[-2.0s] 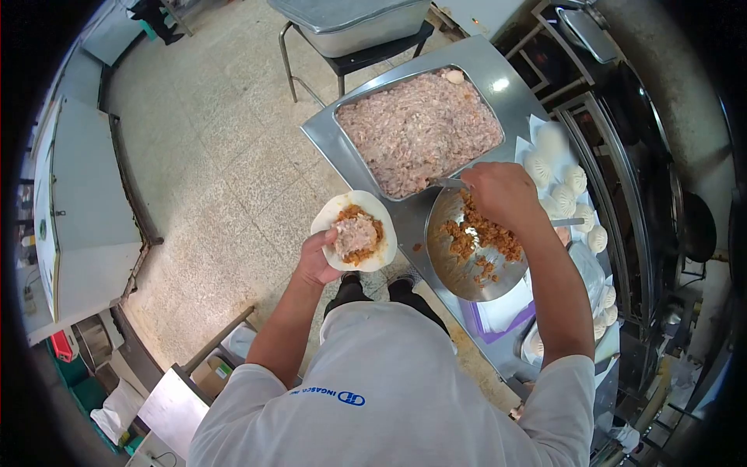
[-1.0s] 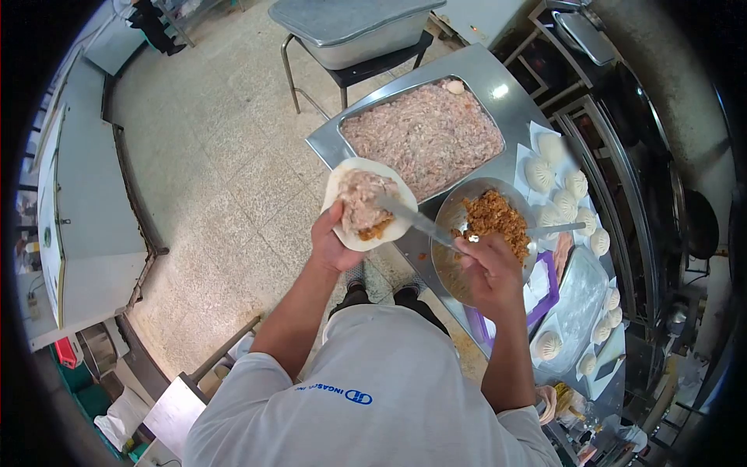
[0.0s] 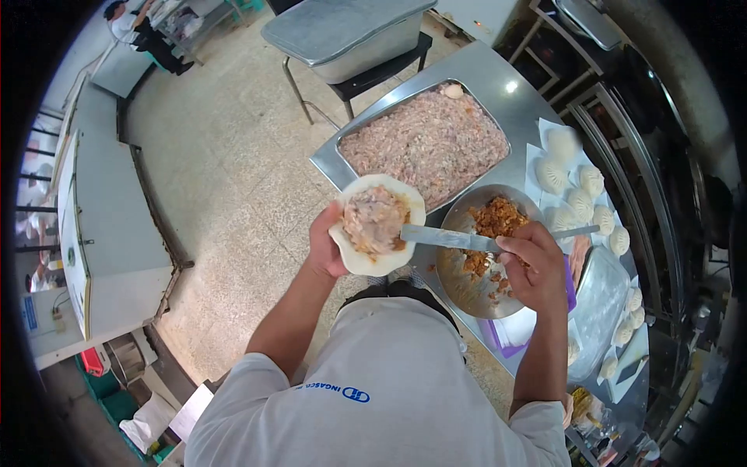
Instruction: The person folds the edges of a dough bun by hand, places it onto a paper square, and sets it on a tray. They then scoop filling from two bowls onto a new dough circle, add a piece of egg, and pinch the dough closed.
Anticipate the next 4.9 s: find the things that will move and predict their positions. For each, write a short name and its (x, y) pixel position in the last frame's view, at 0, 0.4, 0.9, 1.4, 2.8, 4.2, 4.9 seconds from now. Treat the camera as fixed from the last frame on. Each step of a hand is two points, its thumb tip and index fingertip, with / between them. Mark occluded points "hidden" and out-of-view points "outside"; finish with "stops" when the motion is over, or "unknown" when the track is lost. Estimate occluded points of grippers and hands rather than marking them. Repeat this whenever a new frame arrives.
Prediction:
filled dough bun: (377, 224) (385, 216) (345, 169) (345, 146) (371, 166) (421, 207) (420, 241)
flat metal spatula: (449, 238) (460, 217) (471, 128) (465, 114) (403, 195) (486, 249) (493, 187)
piece of boiled egg: (453, 91) (453, 91) (453, 91) (458, 87) (360, 159) (414, 213) (411, 252)
left hand: (330, 207)/(377, 185) (343, 210)/(394, 189) (313, 161)/(359, 151) (315, 135)/(356, 131) (348, 161)/(383, 151) (416, 176)/(447, 199) (424, 219)/(435, 232)
right hand: (509, 250)/(502, 241) (521, 218)/(511, 209) (486, 152)/(489, 150) (475, 130)/(479, 129) (447, 253)/(439, 223) (503, 303)/(511, 285) (472, 275)/(443, 234)

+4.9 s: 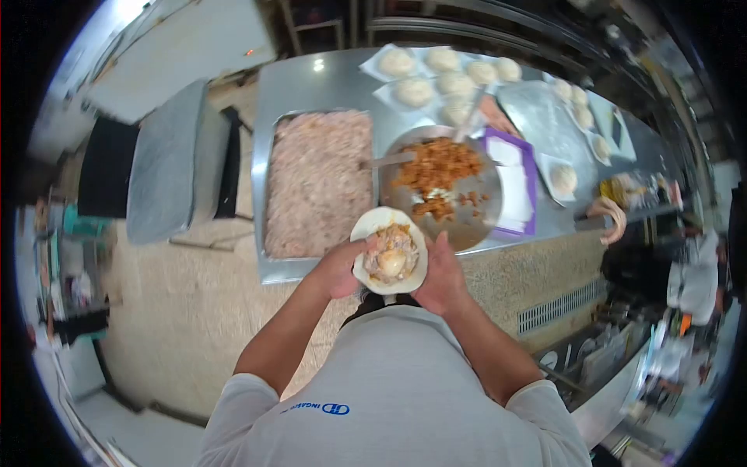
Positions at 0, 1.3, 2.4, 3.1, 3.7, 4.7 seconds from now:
filled dough bun: (389, 251) (437, 372) (418, 436) (421, 388) (421, 371) (447, 406)
piece of boiled egg: (392, 264) (434, 385) (410, 454) (421, 408) (424, 388) (451, 420)
left hand: (374, 235)/(390, 231) (454, 364)/(466, 360) (429, 431)/(437, 424) (434, 378)/(445, 373) (430, 368)/(446, 362) (454, 404)/(473, 381)
right hand: (446, 230)/(396, 228) (465, 392)/(460, 367) (444, 456)/(437, 432) (454, 406)/(448, 380) (454, 386)/(453, 356) (473, 415)/(469, 388)

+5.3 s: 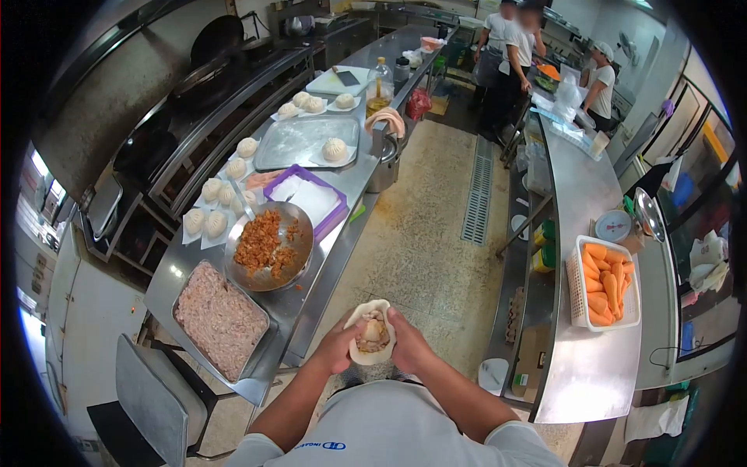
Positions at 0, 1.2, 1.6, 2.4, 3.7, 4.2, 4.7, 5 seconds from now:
filled dough bun: (371, 333) (357, 319) (355, 320) (328, 314) (318, 339) (327, 336) (335, 338) (335, 340)
piece of boiled egg: (372, 330) (353, 316) (352, 322) (339, 313) (330, 342) (338, 340) (346, 342) (345, 344)
left hand: (365, 318)/(370, 305) (360, 316)/(360, 298) (336, 297)/(357, 292) (286, 282)/(341, 276) (280, 303)/(323, 305) (290, 299)/(334, 301) (297, 300)/(344, 299) (296, 300)/(347, 301)
right hand: (390, 305)/(375, 303) (379, 292)/(355, 297) (381, 290)/(361, 291) (379, 315)/(370, 313) (355, 336)/(363, 334) (363, 326)/(368, 324) (368, 325)/(375, 323) (369, 319)/(376, 320)

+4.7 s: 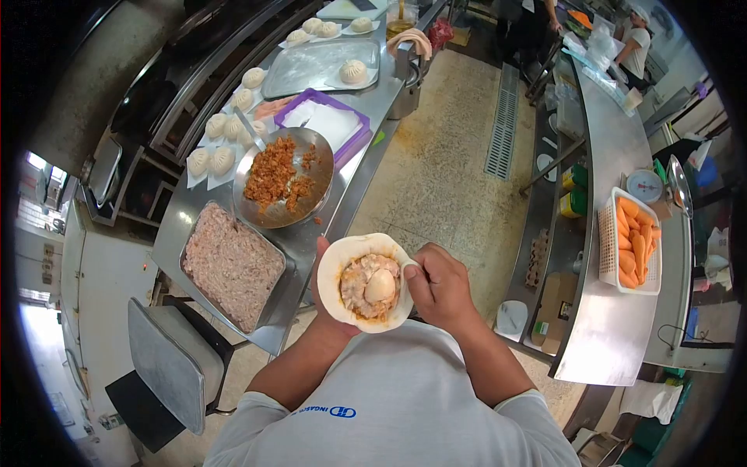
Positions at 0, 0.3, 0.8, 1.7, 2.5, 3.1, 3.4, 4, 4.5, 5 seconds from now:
filled dough bun: (366, 283) (367, 286) (371, 280) (357, 287) (314, 327) (308, 376) (270, 384) (177, 370) (168, 369) (177, 375)
piece of boiled egg: (379, 287) (380, 290) (382, 284) (366, 295) (326, 333) (316, 377) (276, 386) (180, 369) stops
left hand: (319, 238)/(378, 235) (318, 238)/(381, 238) (307, 236)/(382, 236) (287, 248)/(368, 250) (256, 299)/(326, 285) (259, 366)/(307, 340) (219, 378)/(262, 352) (150, 374)/(176, 340) (149, 383)/(166, 343) (155, 394)/(172, 350)
right hand: (407, 267)/(415, 264) (410, 260)/(418, 262) (409, 262)/(415, 262) (392, 274)/(398, 269) (344, 314)/(348, 307) (330, 371)/(335, 367) (277, 373)/(278, 369) (182, 361)/(183, 358) (165, 352)/(164, 347) (172, 357)/(169, 352)

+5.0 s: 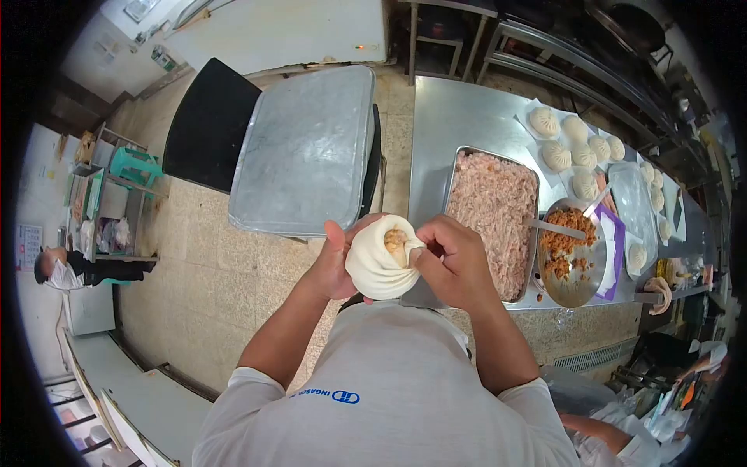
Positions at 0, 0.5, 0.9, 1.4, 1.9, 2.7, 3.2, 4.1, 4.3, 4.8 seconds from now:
filled dough bun: (383, 257) (371, 254) (363, 240) (386, 243) (409, 249) (397, 242) (378, 244) (314, 192) (323, 195) (370, 210)
left hand: (320, 220)/(396, 214) (313, 200)/(393, 223) (319, 175)/(395, 209) (345, 180)/(418, 217) (364, 187)/(434, 215) (347, 178)/(419, 219) (338, 181)/(413, 218) (285, 157)/(346, 169) (298, 156)/(356, 169) (340, 159)/(400, 180)
right hand: (416, 249)/(420, 240) (405, 252)/(407, 247) (399, 245)/(403, 240) (422, 250)/(428, 246) (447, 252)/(452, 249) (431, 256)/(434, 257) (407, 255)/(416, 243) (330, 204)/(330, 190) (343, 210)/(338, 191) (384, 229)/(382, 211)

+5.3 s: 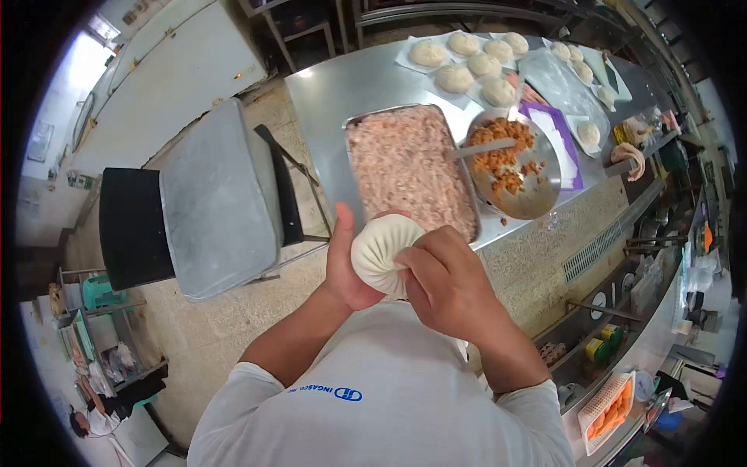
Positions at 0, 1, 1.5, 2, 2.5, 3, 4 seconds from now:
filled dough bun: (389, 253) (589, 187) (608, 168) (606, 192) (621, 194) (610, 169) (610, 163)
left hand: (333, 203)/(408, 209) (552, 145)/(592, 170) (569, 148)/(593, 142) (572, 202)/(587, 166) (601, 218)/(604, 173) (607, 200)/(589, 162) (609, 164)/(583, 155)
right hand: (410, 271)/(406, 252) (601, 201)/(607, 184) (619, 168)/(623, 160) (614, 186)/(615, 182) (627, 187)/(629, 184) (613, 130)/(598, 148) (622, 157)/(591, 143)

